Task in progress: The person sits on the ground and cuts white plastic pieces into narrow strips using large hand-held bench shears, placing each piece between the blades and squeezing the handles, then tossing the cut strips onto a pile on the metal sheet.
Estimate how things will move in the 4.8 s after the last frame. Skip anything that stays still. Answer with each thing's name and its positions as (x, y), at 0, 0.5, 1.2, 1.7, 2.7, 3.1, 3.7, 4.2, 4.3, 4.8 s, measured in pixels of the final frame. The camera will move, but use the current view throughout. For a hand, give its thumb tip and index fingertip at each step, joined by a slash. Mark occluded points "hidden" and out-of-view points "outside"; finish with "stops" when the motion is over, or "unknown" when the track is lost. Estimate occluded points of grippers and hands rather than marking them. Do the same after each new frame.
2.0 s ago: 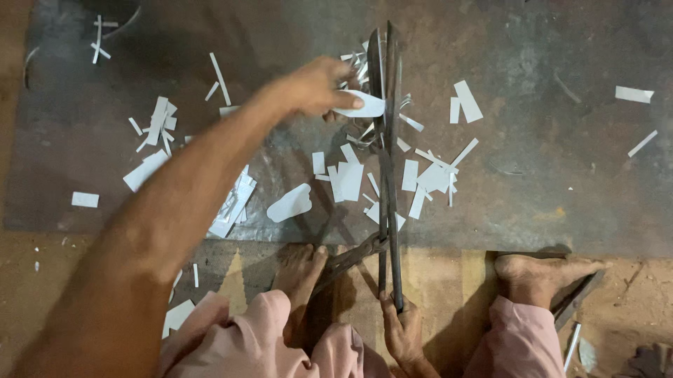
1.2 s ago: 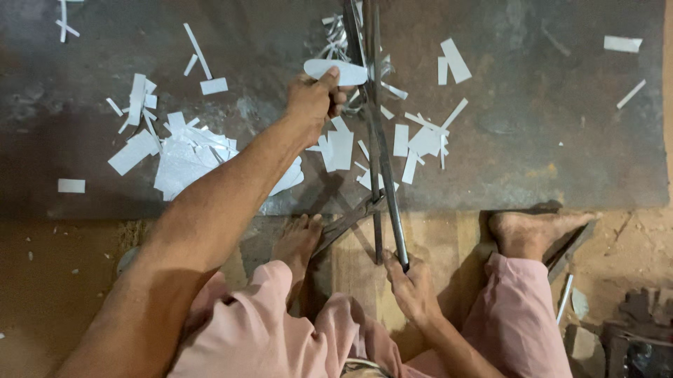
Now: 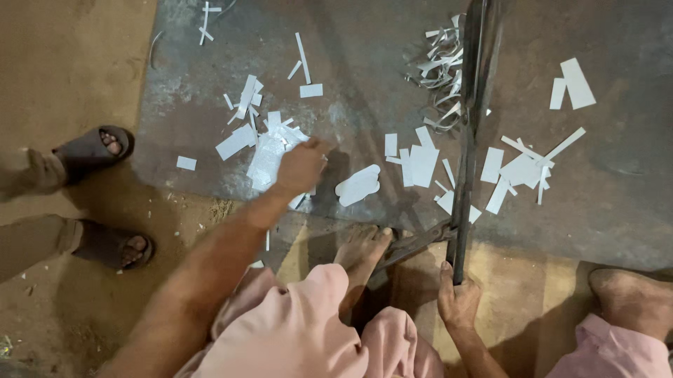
white plastic blank: hidden (284, 162) (315, 166) (454, 179) (439, 133) (427, 27) (451, 53) (457, 53) (455, 54) (451, 54)
left hand: (322, 165)/(325, 152) (272, 166)/(288, 156) (311, 165)/(316, 137) (448, 174)/(457, 148) (426, 143)/(436, 110) (422, 39)/(421, 12) (444, 65)/(444, 36) (449, 64)/(454, 37) (447, 65)/(451, 37) (446, 65)/(448, 35)
right hand: (445, 264)/(447, 283) (446, 263)/(448, 284) (457, 262)/(468, 253) (441, 223)/(487, 174) (438, 221)/(479, 194) (451, 251)/(455, 279) (456, 263)/(461, 286) (459, 269)/(461, 289) (458, 266)/(459, 291) (449, 254)/(475, 245)

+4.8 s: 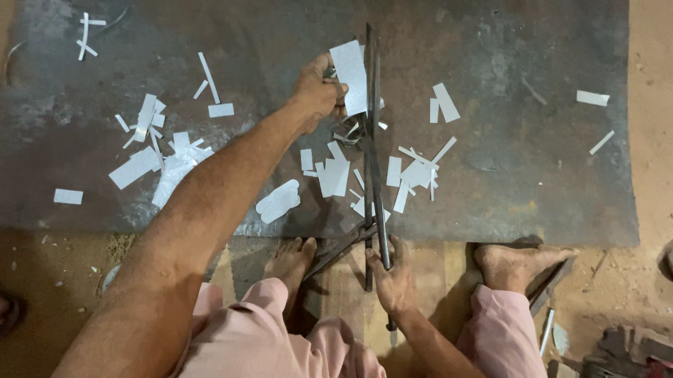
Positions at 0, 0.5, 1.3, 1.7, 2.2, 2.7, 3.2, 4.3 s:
white plastic blank: (350, 78) (347, 79) (351, 108) (351, 107) (353, 108) (352, 106) (356, 122) (350, 107)
left hand: (347, 87)/(345, 61) (343, 86)/(340, 64) (356, 104)/(355, 101) (354, 103)/(355, 95) (354, 104)/(358, 96) (356, 103)/(358, 102) (362, 132)/(358, 136) (347, 118)/(346, 117)
right hand: (370, 254)/(390, 242) (359, 245)/(382, 231) (372, 275)/(383, 262) (367, 266)/(380, 258) (364, 262)/(367, 260) (363, 256)/(368, 255) (372, 280)/(382, 268) (374, 291)/(376, 267)

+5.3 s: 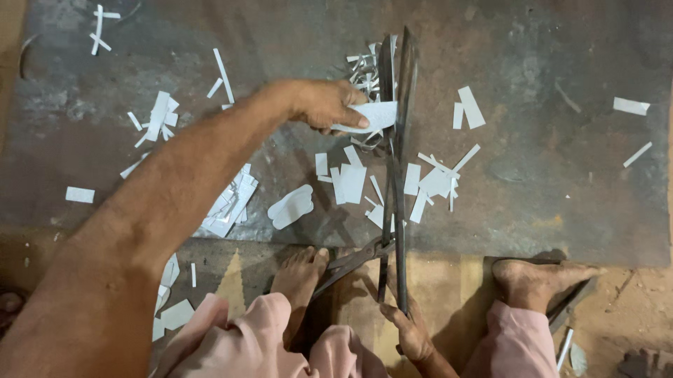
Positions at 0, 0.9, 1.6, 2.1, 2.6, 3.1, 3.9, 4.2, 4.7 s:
white plastic blank: (367, 117) (362, 97) (366, 96) (370, 87) (381, 77) (380, 76) (379, 109) stops
left hand: (367, 127)/(362, 129) (369, 101)/(354, 91) (370, 105)/(369, 99) (374, 99)/(374, 91) (383, 91)/(384, 78) (384, 90)/(386, 76) (381, 105)/(378, 115) (381, 105)/(380, 111) (379, 105)/(381, 109)
right hand: (384, 306)/(389, 272) (385, 295)/(390, 271) (392, 313)/(390, 278) (388, 304)/(393, 274) (381, 296)/(390, 265) (377, 280)/(381, 276) (387, 300)/(394, 285) (382, 291)/(390, 271) (374, 281)/(380, 272)

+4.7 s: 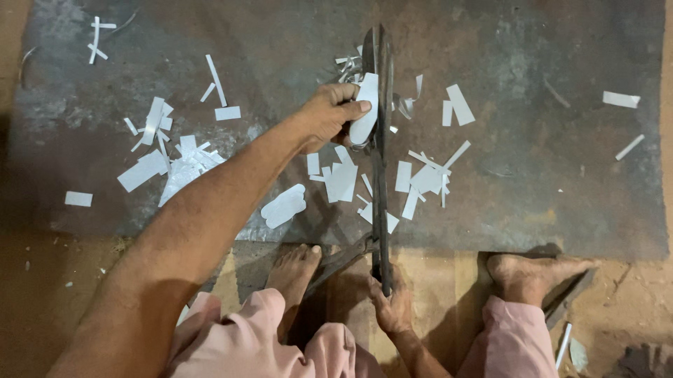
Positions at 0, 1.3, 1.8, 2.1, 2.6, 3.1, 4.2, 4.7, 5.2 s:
large iron bench shears: (380, 164) (387, 163) (386, 164) (387, 166) (382, 164) (384, 163) (387, 154) (387, 150) (379, 162)
white plastic blank: (365, 108) (364, 122) (360, 113) (359, 104) (359, 106) (362, 115) (284, 206) stops
white rectangular plastic blank: hidden hidden hidden hidden hidden hidden (217, 200) (223, 168) (385, 185)
left hand: (367, 104)/(369, 109) (370, 124)/(376, 126) (363, 117)/(368, 110) (361, 111)/(364, 103) (354, 113)/(355, 107) (362, 117)/(365, 107) (211, 181)/(178, 177) (227, 159)/(212, 149) (371, 177)/(365, 166)
right hand: (370, 281)/(376, 271) (383, 300)/(392, 268) (380, 299)/(387, 269) (377, 298)/(386, 270) (377, 294)/(382, 287) (383, 260)/(379, 269) (380, 238)/(380, 252) (376, 241)/(385, 250) (382, 214)/(393, 190)

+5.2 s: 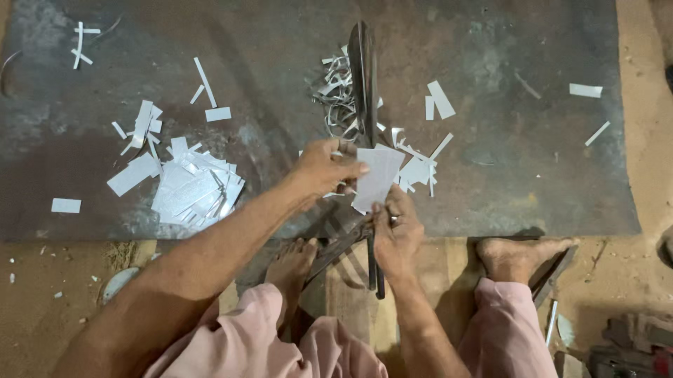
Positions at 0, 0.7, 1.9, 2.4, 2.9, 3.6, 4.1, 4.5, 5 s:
white rectangular plastic blank: (376, 177) (369, 223) (351, 75) (353, 78) (351, 79) (349, 79) (353, 101) (354, 111) (355, 109)
left hand: (362, 170)/(356, 160) (365, 215)/(377, 207) (345, 73)/(348, 61) (346, 78)/(349, 68) (347, 79)/(349, 64) (345, 79)/(347, 67) (352, 92)/(354, 92) (354, 101)/(355, 107) (359, 99)/(360, 101)
right hand: (374, 205)/(384, 182) (345, 257)/(382, 179) (380, 276)/(381, 294) (384, 281)/(385, 299) (375, 269)/(375, 268) (364, 250)/(368, 258) (378, 276)/(379, 293) (381, 279)/(379, 300) (376, 270)/(375, 290)

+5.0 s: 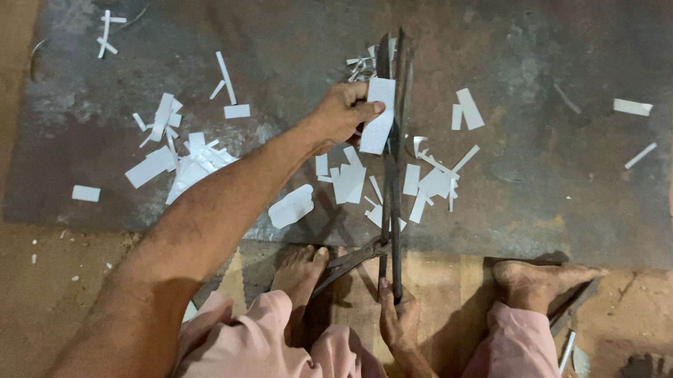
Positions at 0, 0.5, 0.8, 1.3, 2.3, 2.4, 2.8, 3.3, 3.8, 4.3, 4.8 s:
white rectangular plastic blank: (377, 116) (378, 112) (379, 105) (378, 121) (376, 126) (376, 130) (374, 125) (371, 114) (369, 103) (361, 94) (359, 108)
left hand: (383, 105)/(384, 107) (383, 107)/(370, 117) (385, 116)/(374, 106) (383, 126)/(381, 138) (374, 134)/(371, 128) (376, 137)/(373, 132) (374, 130)/(367, 124) (372, 119)/(370, 108) (368, 111)/(357, 96) (357, 94)/(353, 92) (363, 109)/(368, 117)
right hand: (385, 280)/(382, 300) (383, 275)/(382, 296) (383, 278)/(384, 299) (390, 287)/(390, 305) (391, 293)/(388, 310) (393, 295)/(395, 320) (392, 289)/(394, 313) (391, 287)/(388, 305) (388, 286)/(384, 300) (387, 282)/(384, 294) (391, 300)/(393, 323)

